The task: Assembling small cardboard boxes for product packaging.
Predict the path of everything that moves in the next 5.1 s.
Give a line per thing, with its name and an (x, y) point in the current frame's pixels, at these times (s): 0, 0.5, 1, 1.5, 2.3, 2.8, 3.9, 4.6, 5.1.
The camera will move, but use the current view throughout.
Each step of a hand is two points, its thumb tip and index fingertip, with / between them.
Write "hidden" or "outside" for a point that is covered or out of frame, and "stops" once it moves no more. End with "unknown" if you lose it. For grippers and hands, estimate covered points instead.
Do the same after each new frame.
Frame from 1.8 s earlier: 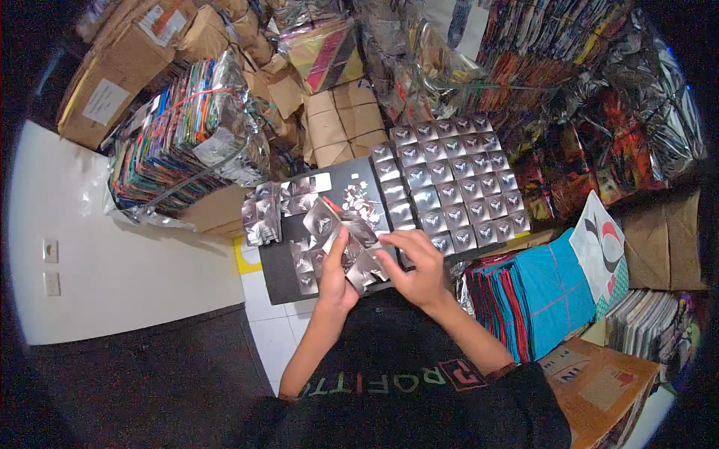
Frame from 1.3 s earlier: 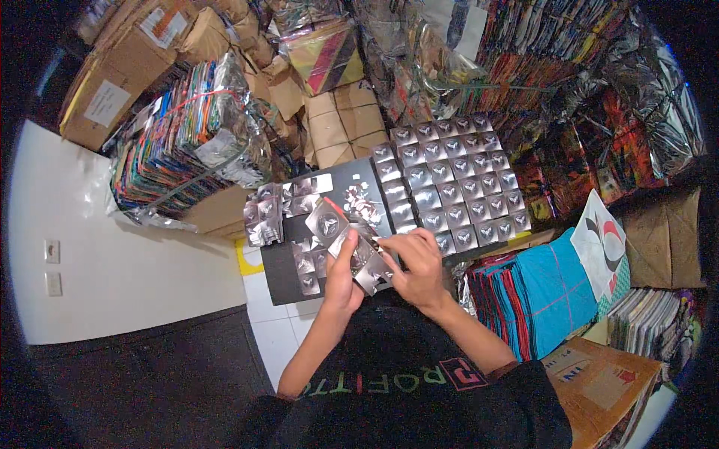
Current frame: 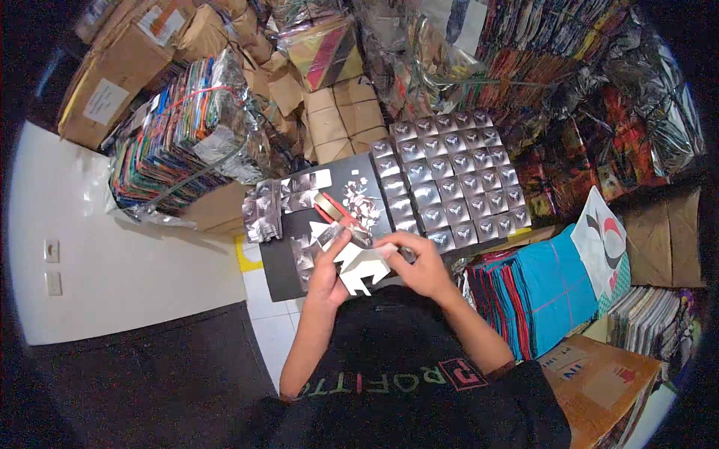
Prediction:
small silver printed cardboard box: (355, 256) (356, 251) (357, 247) (358, 253) (362, 246) (358, 244) (363, 246) (359, 247) (373, 242)
left hand: (346, 234)/(353, 225) (353, 234)/(353, 222) (333, 232)/(348, 222) (343, 231)/(343, 225) (354, 232)/(329, 225) (344, 231)/(320, 224) (350, 234)/(353, 222) (323, 234)/(348, 224) (334, 237)/(358, 228)
right hand: (385, 256)/(381, 244) (383, 251)/(384, 233) (377, 250)/(383, 226) (384, 257)/(377, 240) (385, 248)/(385, 235) (384, 247)/(385, 228) (390, 239)/(393, 221) (382, 250)/(391, 222) (394, 242)/(401, 224)

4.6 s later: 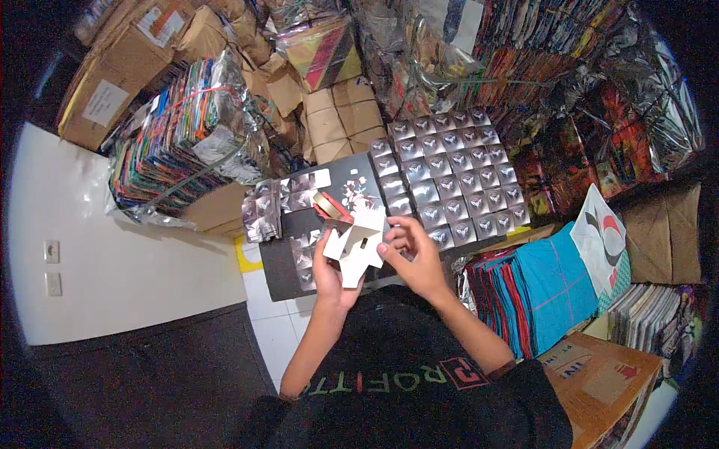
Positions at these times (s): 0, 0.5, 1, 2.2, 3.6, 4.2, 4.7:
small silver printed cardboard box: (357, 245) (372, 240) (363, 239) (361, 242) stops
left hand: (322, 232)/(347, 223) (333, 236)/(357, 227) (344, 247)/(340, 231) (343, 253)/(354, 234) (341, 256)/(357, 244) (348, 252)/(358, 236) (363, 260)/(357, 237)
right hand: (381, 248)/(390, 220) (393, 240)/(399, 222) (397, 236)/(403, 224) (395, 250)/(385, 234) (394, 249)/(385, 236) (393, 249)/(384, 236) (383, 256)/(384, 227)

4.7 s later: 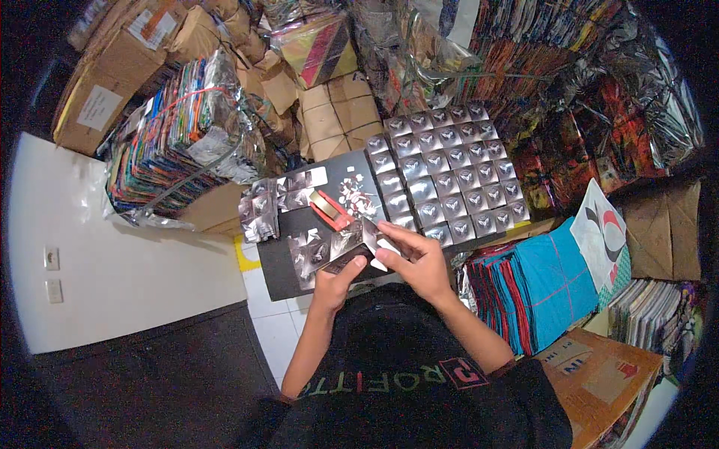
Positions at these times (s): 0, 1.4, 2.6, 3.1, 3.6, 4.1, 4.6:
small silver printed cardboard box: (355, 246) (359, 247) (373, 238) (387, 224) (405, 219) (431, 226) (414, 244)
left hand: (361, 260)/(354, 237) (353, 265)/(355, 234) (371, 249)/(370, 222) (396, 248)/(388, 214) (416, 248)/(409, 215) (416, 244)/(417, 207) (396, 254)/(401, 227)
right hand: (380, 256)/(381, 227) (376, 255)/(381, 229) (387, 272)/(394, 223) (434, 233)/(432, 221) (450, 235)/(455, 221) (457, 244)/(461, 200) (435, 255)/(457, 231)

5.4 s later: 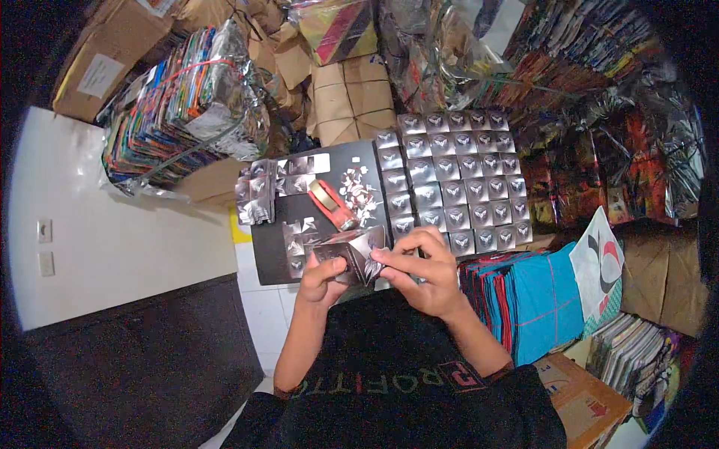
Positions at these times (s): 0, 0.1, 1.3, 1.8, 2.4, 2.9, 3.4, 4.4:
small silver printed cardboard box: (354, 255) (347, 257) (293, 264) (311, 247) (325, 242) (336, 246) (363, 256) (368, 248)
left hand: (338, 261)/(348, 225) (334, 263)/(340, 225) (294, 274)/(307, 240) (302, 257)/(290, 230) (316, 251)/(315, 242) (345, 255)/(324, 228) (374, 282)/(355, 253) (375, 272)/(352, 245)
right hand: (385, 272)/(379, 255) (380, 272)/(370, 259) (310, 286)/(305, 237) (330, 263)/(331, 222) (346, 260)/(349, 220) (357, 270)/(367, 228) (392, 243)/(384, 232) (401, 235)/(410, 214)

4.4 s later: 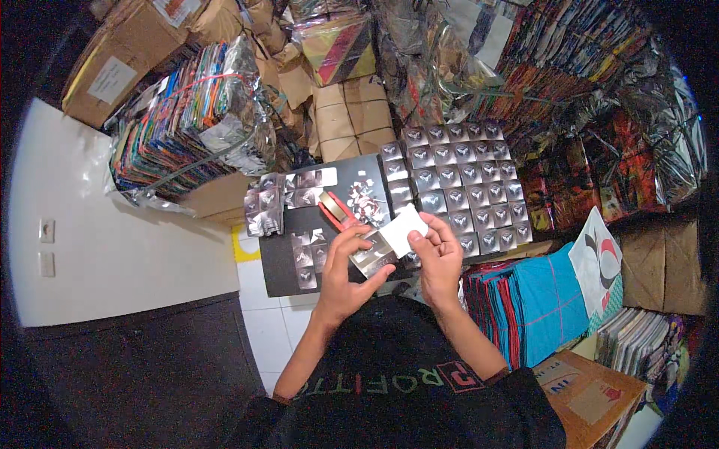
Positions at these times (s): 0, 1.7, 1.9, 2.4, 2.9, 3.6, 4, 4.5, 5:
small silver printed cardboard box: (382, 247) (375, 251) (372, 252) (376, 254) (376, 254) (371, 267) (370, 268) (375, 269) (381, 243)
left hand: (390, 270)/(368, 243) (383, 270)/(373, 229) (379, 270)/(373, 232) (383, 270)/(378, 230) (385, 269)/(380, 229) (391, 287)/(364, 237) (377, 302)/(361, 236) (386, 294)/(366, 231) (380, 264)/(364, 222)
right hand: (413, 234)/(419, 215) (382, 270)/(384, 247) (386, 262)/(389, 242) (393, 256)/(395, 243) (394, 257)/(393, 242) (395, 267)/(389, 240) (374, 304)/(381, 236) (379, 304)/(385, 244) (394, 277)/(409, 229)

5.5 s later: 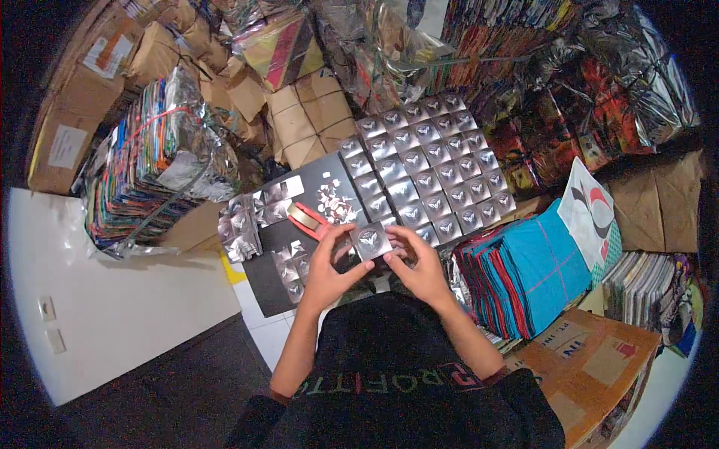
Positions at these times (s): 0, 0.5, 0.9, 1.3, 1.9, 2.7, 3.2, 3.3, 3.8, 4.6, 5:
small silver printed cardboard box: (371, 241) (347, 147) (346, 136) (348, 140) (347, 141) (349, 141) (348, 141) (349, 141) (350, 141) (354, 137) (355, 136)
left hand: (372, 264)/(355, 229) (347, 168)/(331, 138) (347, 152)/(333, 127) (351, 159)/(339, 133) (353, 159)/(340, 133) (353, 161)/(339, 133) (354, 160)/(340, 135) (354, 161)/(339, 135) (355, 163)/(336, 131) (314, 195)/(286, 166) (283, 275)/(273, 272)
right hand: (388, 256)/(389, 227) (366, 157)/(357, 127) (365, 141)/(348, 116) (368, 137)/(354, 125) (371, 137)/(354, 125) (368, 136)/(353, 125) (369, 137)/(352, 125) (369, 137)/(352, 125) (373, 135)/(355, 124) (331, 156)/(322, 146) (309, 260)/(308, 251)

